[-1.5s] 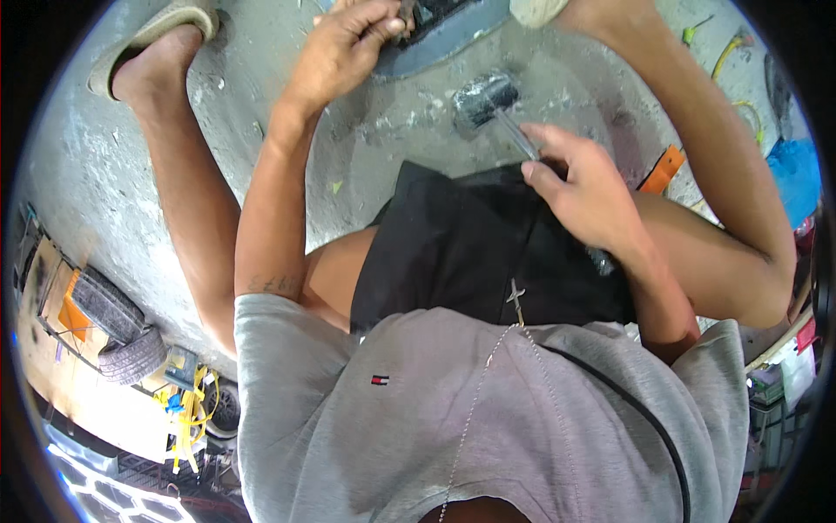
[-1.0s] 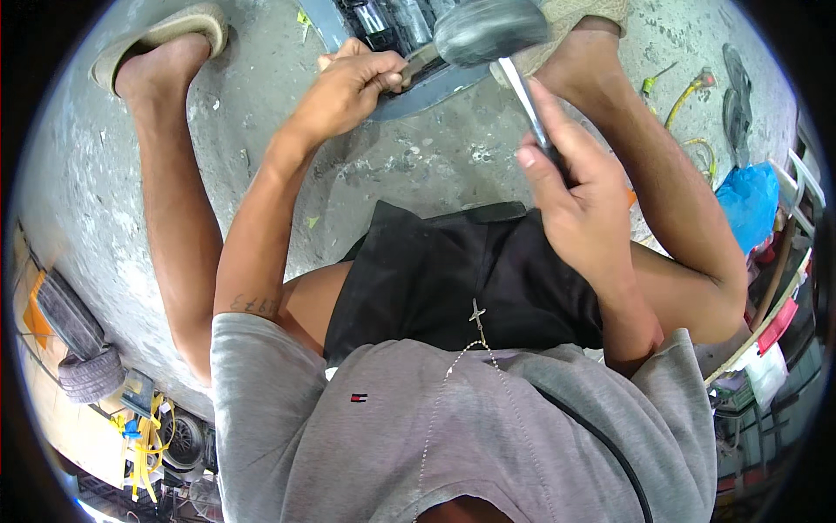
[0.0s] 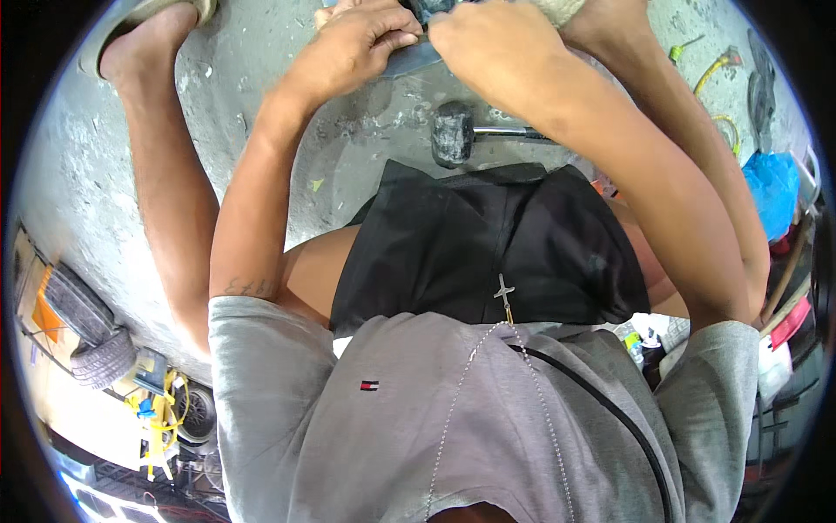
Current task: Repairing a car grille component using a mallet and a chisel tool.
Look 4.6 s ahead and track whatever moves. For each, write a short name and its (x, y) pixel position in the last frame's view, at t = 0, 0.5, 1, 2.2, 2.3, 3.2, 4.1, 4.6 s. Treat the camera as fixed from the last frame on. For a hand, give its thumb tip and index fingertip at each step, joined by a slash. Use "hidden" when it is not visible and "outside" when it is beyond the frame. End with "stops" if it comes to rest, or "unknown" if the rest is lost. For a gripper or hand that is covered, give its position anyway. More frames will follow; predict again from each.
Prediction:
gray and black car grille component: (421, 20) (421, 24) (421, 33) (404, 50) (405, 51) (421, 34) (417, 43) (408, 36)
left hand: (399, 35)/(410, 29) (402, 43)/(376, 45) (399, 47)/(388, 40) (377, 29)/(375, 26) (372, 31)/(374, 27) (389, 37)/(381, 29) (343, 22)/(370, 25) (385, 26)/(386, 30)
right hand: (454, 44)/(464, 41) (414, 58)/(432, 60) (411, 57)/(428, 62) (433, 40)/(445, 51) (431, 41)/(443, 54) (405, 47)/(424, 64) (413, 43)/(426, 58) (402, 39)/(412, 56)

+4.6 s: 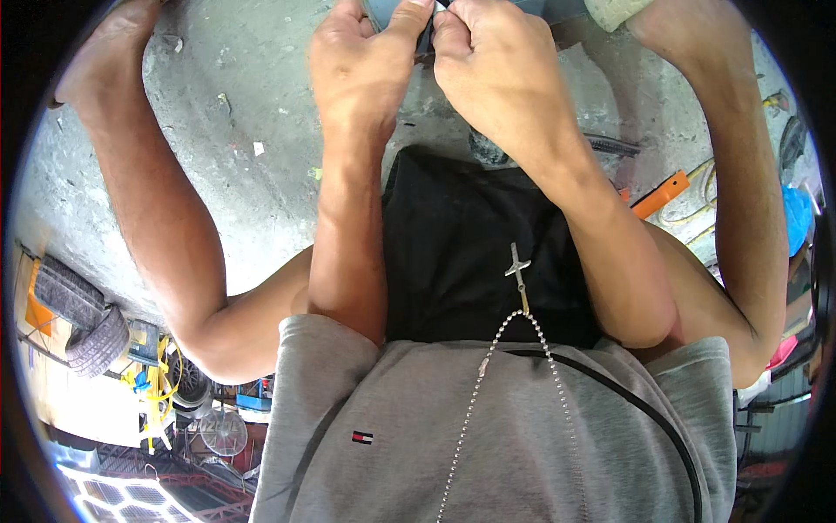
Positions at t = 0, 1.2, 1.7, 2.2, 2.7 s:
gray and black car grille component: (451, 7) (422, 21) (419, 29) (456, 2) (457, 2)
left hand: outside outside outside/(421, 1) outside (412, 12)/outside
right hand: (446, 12)/(455, 34) (443, 8)/(464, 31) (440, 3)/(444, 28) (461, 19)/(451, 36) (464, 10)/(480, 32)

